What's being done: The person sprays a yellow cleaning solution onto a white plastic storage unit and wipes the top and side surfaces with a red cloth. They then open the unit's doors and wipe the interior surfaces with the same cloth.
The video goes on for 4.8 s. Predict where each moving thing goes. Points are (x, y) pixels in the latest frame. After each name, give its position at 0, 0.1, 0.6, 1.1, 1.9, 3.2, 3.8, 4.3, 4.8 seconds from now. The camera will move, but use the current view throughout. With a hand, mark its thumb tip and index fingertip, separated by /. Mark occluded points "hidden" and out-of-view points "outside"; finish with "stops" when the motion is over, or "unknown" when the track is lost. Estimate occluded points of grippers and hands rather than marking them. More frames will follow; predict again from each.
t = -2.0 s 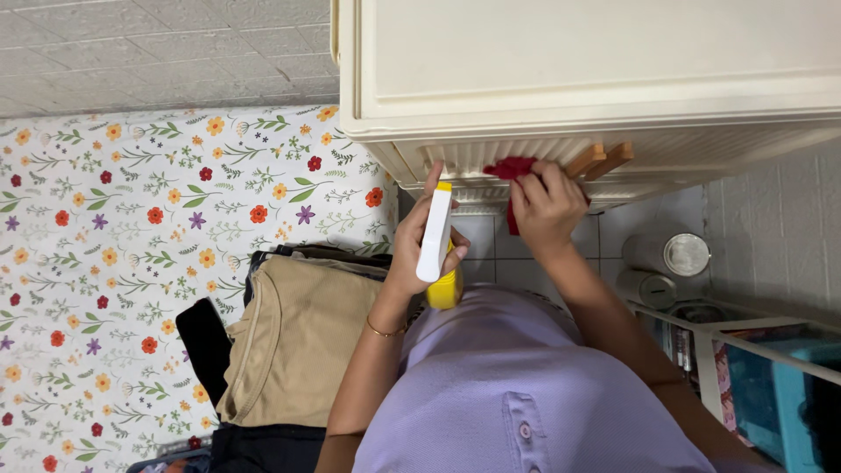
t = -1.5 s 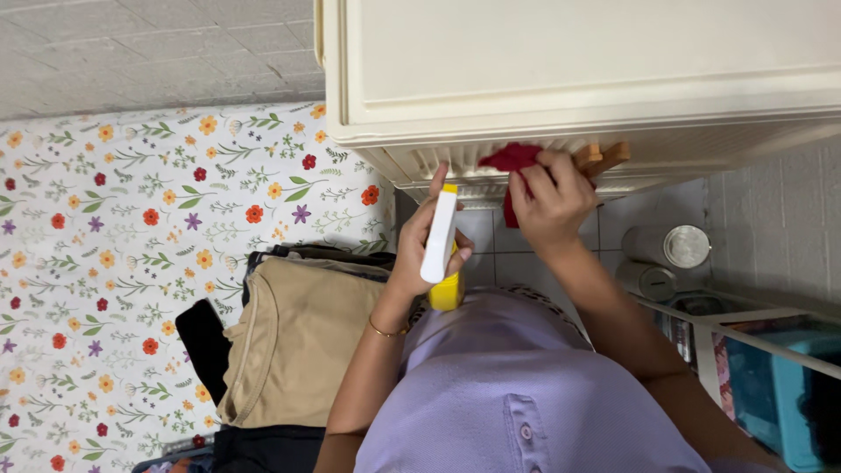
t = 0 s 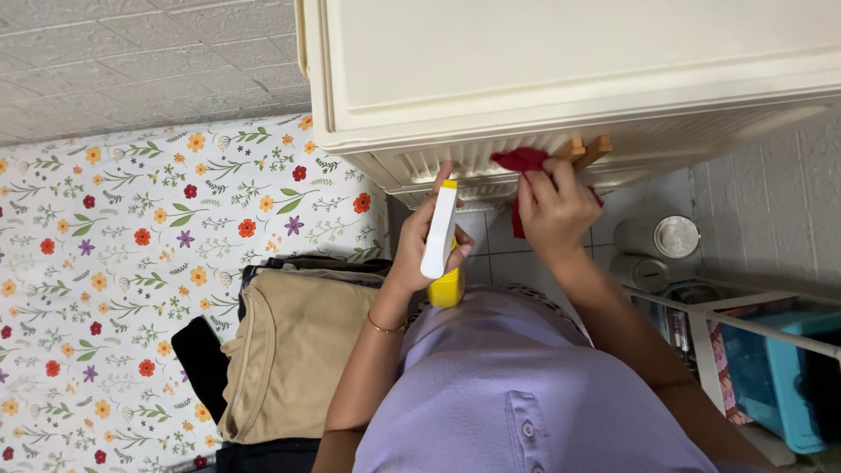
yellow spray bottle with white trigger head: (442, 247) (442, 248) (440, 247) (440, 246) (438, 246) (415, 255) (390, 265) stops
red cloth: (520, 167) (517, 175) (516, 168) (512, 185) (519, 186) (508, 209) (481, 212) (432, 204) (432, 206)
left hand: (467, 246)/(460, 207) (468, 247)/(461, 206) (466, 246)/(460, 205) (467, 248)/(462, 205) (465, 248)/(460, 208) (444, 258)/(429, 207) (413, 260)/(396, 230) (418, 262)/(400, 227) (414, 255)/(395, 223)
right hand: (524, 174)/(529, 172) (519, 182)/(523, 179) (519, 170)/(526, 164) (513, 194)/(525, 161) (529, 181)/(548, 148) (515, 202)/(531, 174) (478, 213)/(493, 188) (431, 227)/(436, 191) (437, 223)/(429, 198)

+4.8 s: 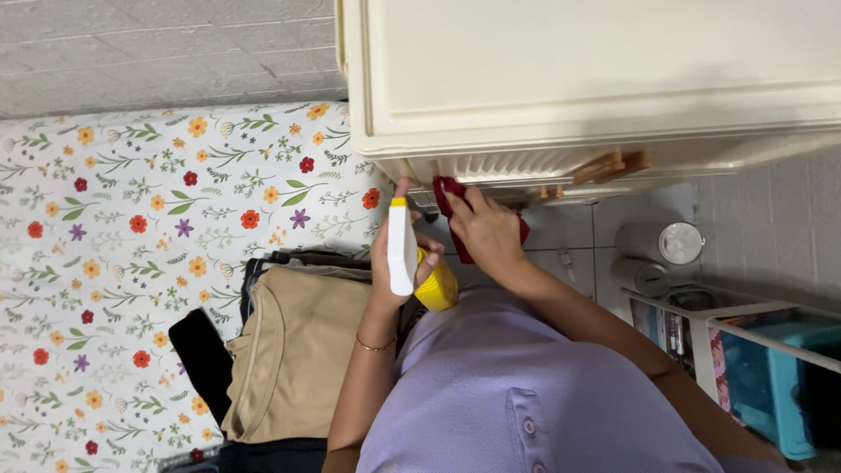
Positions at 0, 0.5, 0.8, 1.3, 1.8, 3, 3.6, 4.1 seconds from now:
yellow spray bottle with white trigger head: (413, 258) (435, 254) (448, 257) (442, 257) (427, 261) (434, 262) (470, 262) (486, 258)
red cloth: (451, 201) (500, 195) (535, 202) (546, 207) (519, 181) (561, 181) (590, 181) (556, 198)
left hand: (435, 252)/(417, 218) (458, 246)/(435, 216) (471, 251)/(450, 216) (466, 252)/(448, 222) (452, 253)/(431, 225) (457, 260)/(440, 226) (496, 258)/(481, 223) (508, 259)/(500, 220)
right hand: (455, 219)/(448, 193) (504, 211)/(502, 189) (536, 211)/(544, 188) (563, 199)/(584, 159) (538, 168)/(566, 137) (575, 177)/(606, 139) (611, 180)/(627, 149) (578, 185)/(586, 157)

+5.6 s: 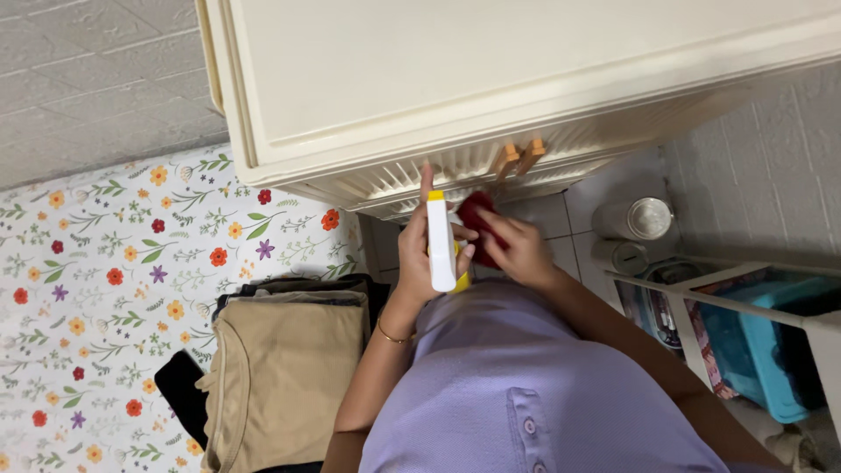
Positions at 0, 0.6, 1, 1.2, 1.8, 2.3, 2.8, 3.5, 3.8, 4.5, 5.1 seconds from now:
yellow spray bottle with white trigger head: (443, 246) (452, 246) (453, 244) (452, 244) (446, 244) (450, 245) (448, 244) (494, 249) (502, 243) (501, 242) (502, 254)
red cloth: (478, 221) (505, 165) (504, 172) (500, 187) (557, 172) (527, 162) (512, 184) (559, 128) (529, 139) (543, 167) (521, 172)
left hand: (470, 241)/(451, 208) (476, 245)/(461, 203) (475, 245)/(459, 205) (478, 242)/(461, 203) (470, 241)/(452, 200) (474, 243)/(456, 199) (474, 242)/(456, 201) (523, 251)/(509, 203) (530, 243)/(509, 189) (530, 245)/(515, 203) (523, 258)/(517, 211)
right hand: (487, 238)/(482, 211) (495, 172)/(518, 161) (496, 177)/(518, 167) (498, 185)/(515, 177) (552, 182)/(579, 169) (521, 161)/(548, 157) (511, 182)/(524, 173) (559, 146)/(557, 127) (539, 155)/(531, 138) (543, 175)/(542, 161) (515, 191)/(519, 172)

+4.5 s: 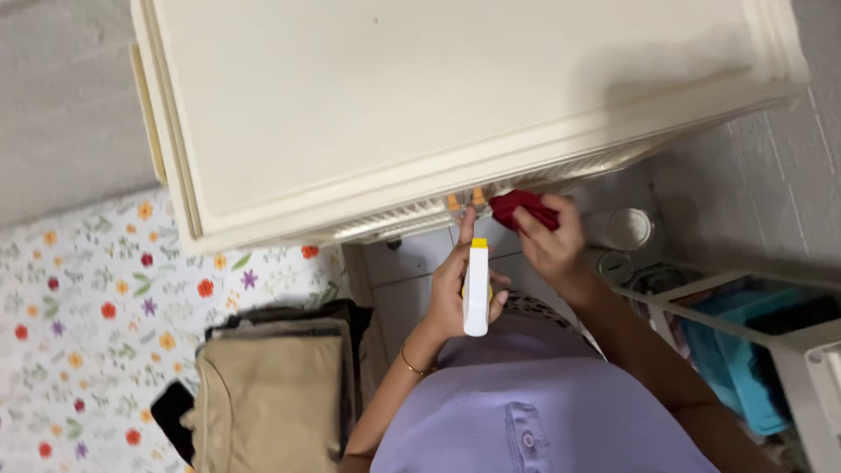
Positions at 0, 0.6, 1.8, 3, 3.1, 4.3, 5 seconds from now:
yellow spray bottle with white trigger head: (477, 286) (480, 296) (496, 288) (481, 266) (484, 267) (497, 267) (500, 265)
red cloth: (519, 208) (500, 209) (507, 197) (529, 180) (534, 173) (527, 193) (523, 196)
left hand: (506, 290)/(490, 248) (501, 300)/(494, 253) (517, 288)/(502, 248) (509, 265)/(488, 220) (510, 265)/(489, 218) (521, 268)/(507, 222) (523, 268)/(511, 222)
right hand: (520, 214)/(517, 203) (495, 227)/(497, 210) (502, 210)/(509, 198) (534, 187)/(531, 182) (538, 180)/(536, 175) (522, 205)/(519, 198) (520, 208)/(516, 200)

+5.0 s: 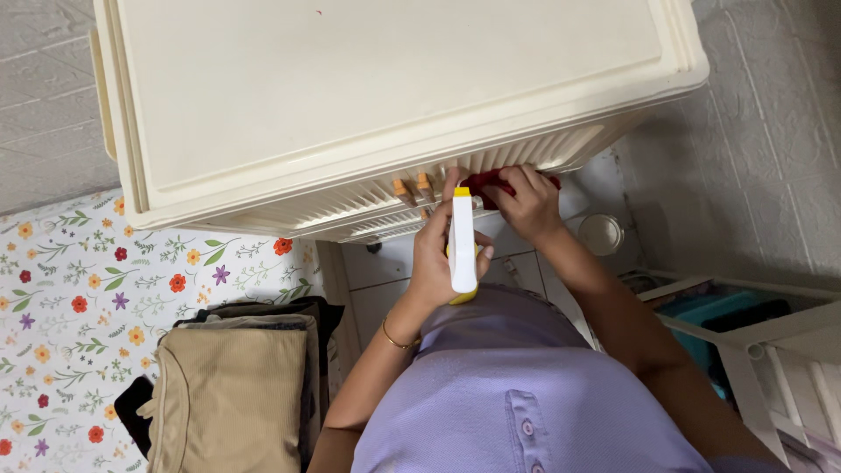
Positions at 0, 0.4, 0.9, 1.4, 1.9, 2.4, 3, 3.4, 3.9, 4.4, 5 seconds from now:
red cloth: (493, 183) (523, 161) (514, 175) (514, 173) (502, 177) (499, 169) (500, 163) (499, 185) (527, 169) (532, 159) (523, 171)
right hand: (490, 195)/(486, 186) (530, 167)/(532, 159) (515, 178)/(514, 177) (523, 177)/(518, 171) (498, 189)/(499, 185) (502, 178)/(502, 179) (504, 172)/(504, 168) (506, 194)/(503, 185) (521, 180)/(521, 178) (542, 170)/(534, 164) (528, 171)/(522, 168)

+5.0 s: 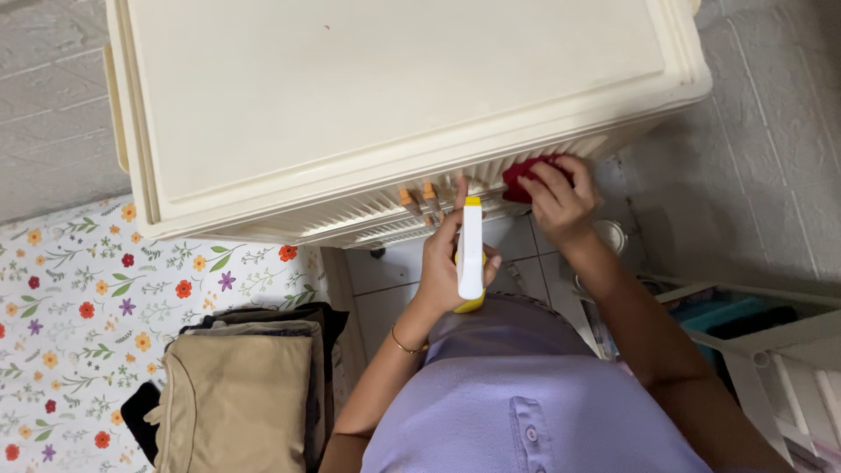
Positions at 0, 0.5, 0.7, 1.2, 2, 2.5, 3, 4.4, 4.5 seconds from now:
red cloth: (524, 177) (517, 181) (526, 185) (524, 185) (529, 191) (536, 174) (552, 178) (556, 185) (565, 169)
right hand: (529, 178)/(524, 175) (524, 184)/(519, 181) (539, 182)/(531, 178) (525, 189)/(529, 179) (538, 188)/(538, 184) (552, 168)/(555, 166) (566, 174)/(572, 165) (571, 179)/(576, 171) (580, 168)/(588, 165)

